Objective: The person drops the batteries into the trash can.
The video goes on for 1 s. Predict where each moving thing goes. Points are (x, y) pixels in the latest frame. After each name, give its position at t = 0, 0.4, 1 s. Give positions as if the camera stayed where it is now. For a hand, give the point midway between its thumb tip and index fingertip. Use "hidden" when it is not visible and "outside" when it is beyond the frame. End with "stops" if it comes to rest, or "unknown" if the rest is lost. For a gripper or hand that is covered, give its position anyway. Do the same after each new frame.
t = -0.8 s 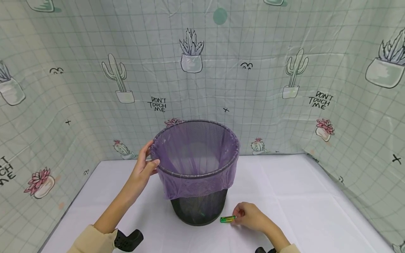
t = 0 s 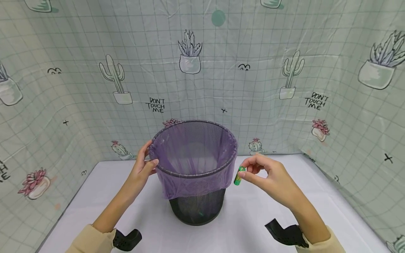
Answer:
green and yellow battery: (239, 176) (222, 158) hidden
right hand: (241, 171) (229, 157) (224, 160)

